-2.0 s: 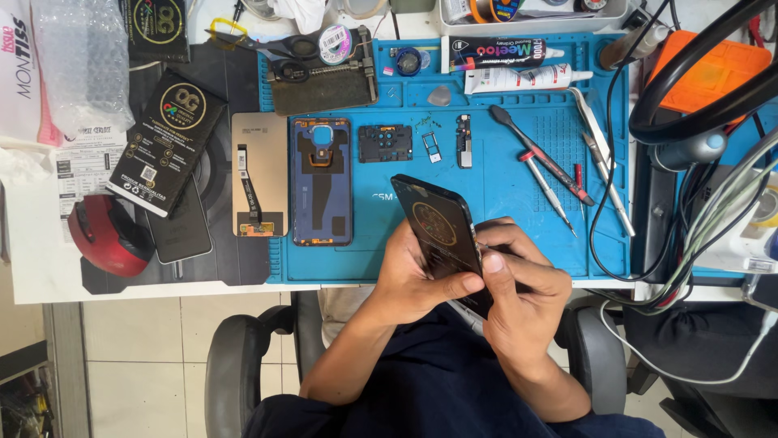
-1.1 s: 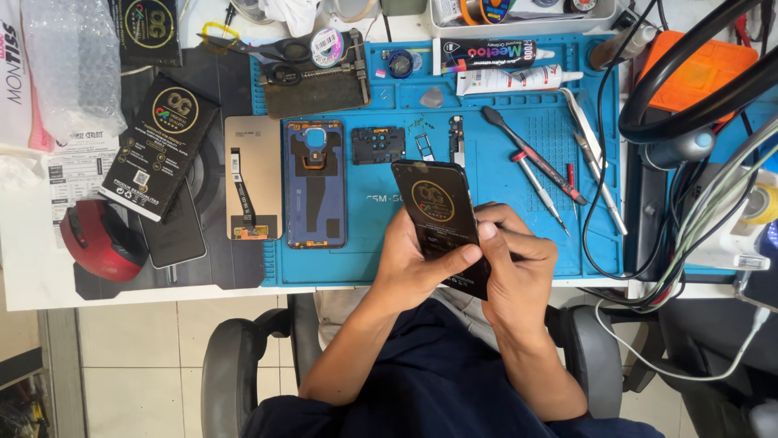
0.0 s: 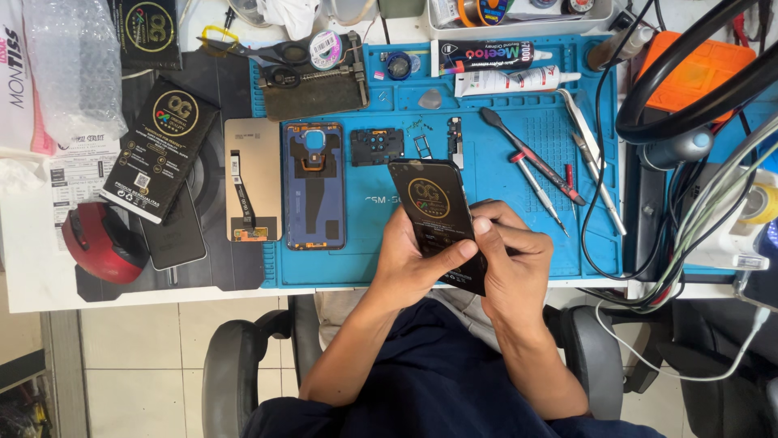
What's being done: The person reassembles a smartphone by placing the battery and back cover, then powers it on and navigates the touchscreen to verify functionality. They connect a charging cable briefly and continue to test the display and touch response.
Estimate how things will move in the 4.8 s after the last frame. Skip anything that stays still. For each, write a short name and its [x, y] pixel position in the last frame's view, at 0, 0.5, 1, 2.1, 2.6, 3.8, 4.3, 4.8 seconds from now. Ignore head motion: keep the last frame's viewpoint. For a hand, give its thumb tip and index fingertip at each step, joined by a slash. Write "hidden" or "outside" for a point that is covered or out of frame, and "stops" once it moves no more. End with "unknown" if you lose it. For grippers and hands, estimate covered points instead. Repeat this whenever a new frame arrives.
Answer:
black smartphone with gold OG logo screen film: [440, 226] [437, 227] [436, 227] [443, 207] [448, 203] stops
left hand: [472, 245]/[456, 220] [469, 245]/[452, 219] [469, 245]/[451, 220] [390, 207]/[432, 185] [397, 210]/[444, 200] [397, 193]/[470, 182] stops
right hand: [476, 223]/[461, 232] [473, 224]/[459, 231] [473, 222]/[458, 232] [486, 222]/[463, 196] [484, 219]/[459, 186] unknown

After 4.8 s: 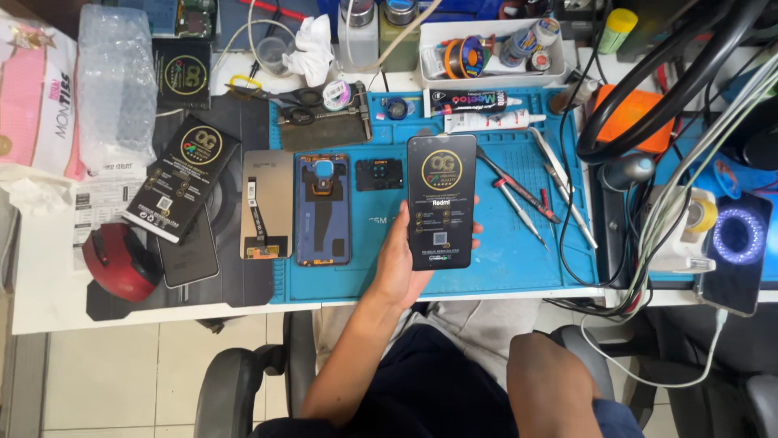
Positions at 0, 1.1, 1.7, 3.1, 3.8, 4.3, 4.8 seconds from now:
black smartphone with gold OG logo screen film: [441, 202] [439, 208] [432, 216] stops
left hand: [401, 200]/[459, 191] [401, 203]/[457, 195] [395, 213]/[448, 206] [394, 213]/[447, 199] stops
right hand: outside outside/[697, 346] [468, 193]/[468, 171] [357, 25]/[357, 1] [364, 28]/[352, 3] [359, 29]/outside [363, 24]/outside

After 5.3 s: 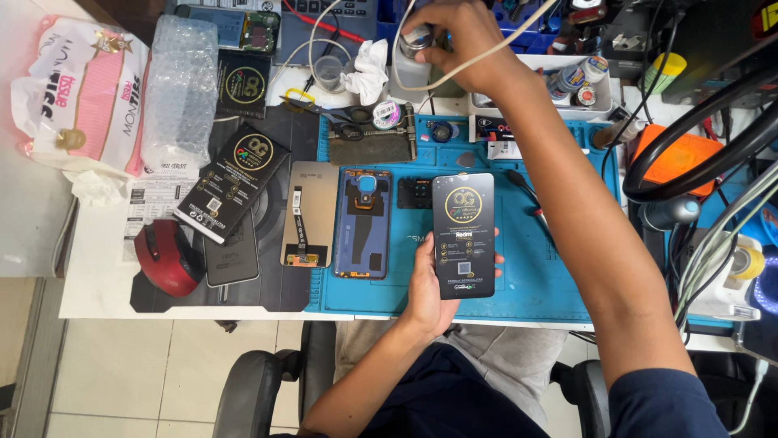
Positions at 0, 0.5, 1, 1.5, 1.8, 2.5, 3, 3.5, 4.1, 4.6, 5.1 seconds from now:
right hand: [419, 58]/[411, 31] [424, 62]/[408, 37] [414, 67]/[420, 37] [443, 71]/[445, 22] [454, 65]/[448, 30] [422, 89]/[432, 3] [425, 89]/[437, 16] [428, 108]/[447, 102] [432, 147]/[412, 149] [430, 149]/[410, 150] [423, 153]/[410, 148]

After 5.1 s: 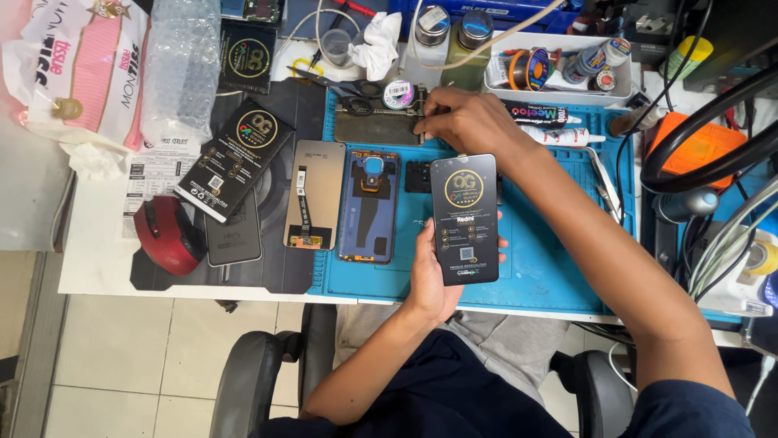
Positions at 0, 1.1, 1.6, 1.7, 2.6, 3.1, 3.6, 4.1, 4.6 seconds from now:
left hand: [429, 217]/[482, 206] [431, 212]/[488, 205] [434, 214]/[488, 211] [434, 214]/[481, 211] [424, 214]/[474, 202] [424, 215]/[474, 205] [427, 220]/[481, 215] [430, 229]/[475, 228] [437, 224]/[490, 228]
right hand: [431, 136]/[417, 130] [323, 253]/[276, 138] [323, 257]/[296, 145] [337, 235]/[312, 139] [419, 132]/[410, 116] [446, 118]/[437, 91] [515, 215]/[518, 191] [502, 249]/[513, 207] [513, 213]/[550, 169]

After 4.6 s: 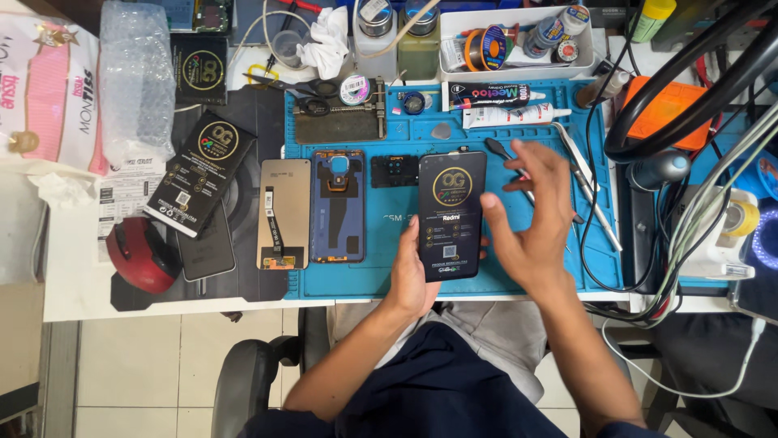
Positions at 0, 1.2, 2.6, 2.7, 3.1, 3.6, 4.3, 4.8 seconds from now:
black smartphone with gold OG logo screen film: [451, 215] [428, 200] [332, 173] [349, 181] [423, 211] [423, 214] stops
left hand: [413, 215]/[467, 213] [385, 195]/[449, 192] [292, 188]/[353, 156] [309, 190]/[369, 162] [385, 206]/[444, 198] [387, 210]/[444, 204] [389, 213]/[444, 205] [389, 215]/[448, 209]
right hand: [482, 196]/[513, 147] [462, 254]/[487, 188] [470, 186]/[483, 153] [468, 187]/[482, 152] [526, 349]/[510, 339] [489, 429]/outside [479, 423]/[465, 421] [669, 428]/[636, 403]

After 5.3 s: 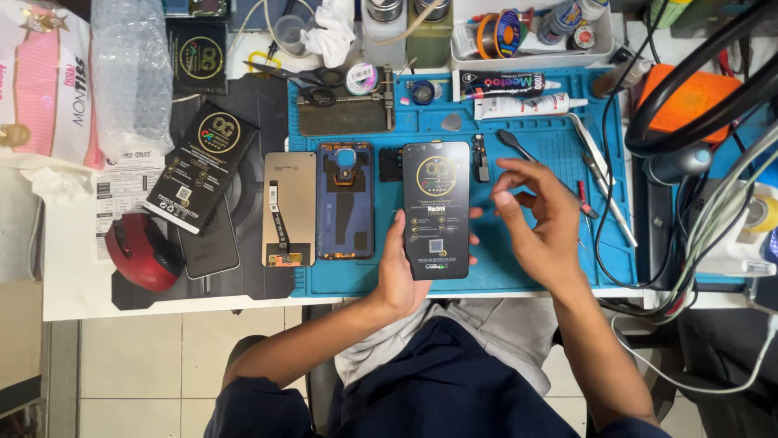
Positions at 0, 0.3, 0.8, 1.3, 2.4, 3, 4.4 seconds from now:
black smartphone with gold OG logo screen film: [436, 211] [441, 211] [440, 213] [441, 215] [482, 234] [481, 233] [471, 223]
left hand: [399, 207]/[460, 201] [398, 209]/[463, 212] [398, 209]/[462, 211] [400, 212]/[463, 213] [441, 225]/[498, 236] [439, 223]/[495, 232] [429, 220]/[487, 228]
right hand: [495, 197]/[500, 166] [478, 211]/[478, 185] [475, 216]/[477, 186] [475, 218]/[478, 187] [553, 197]/[529, 213] [538, 194]/[527, 214] [517, 200]/[508, 213]

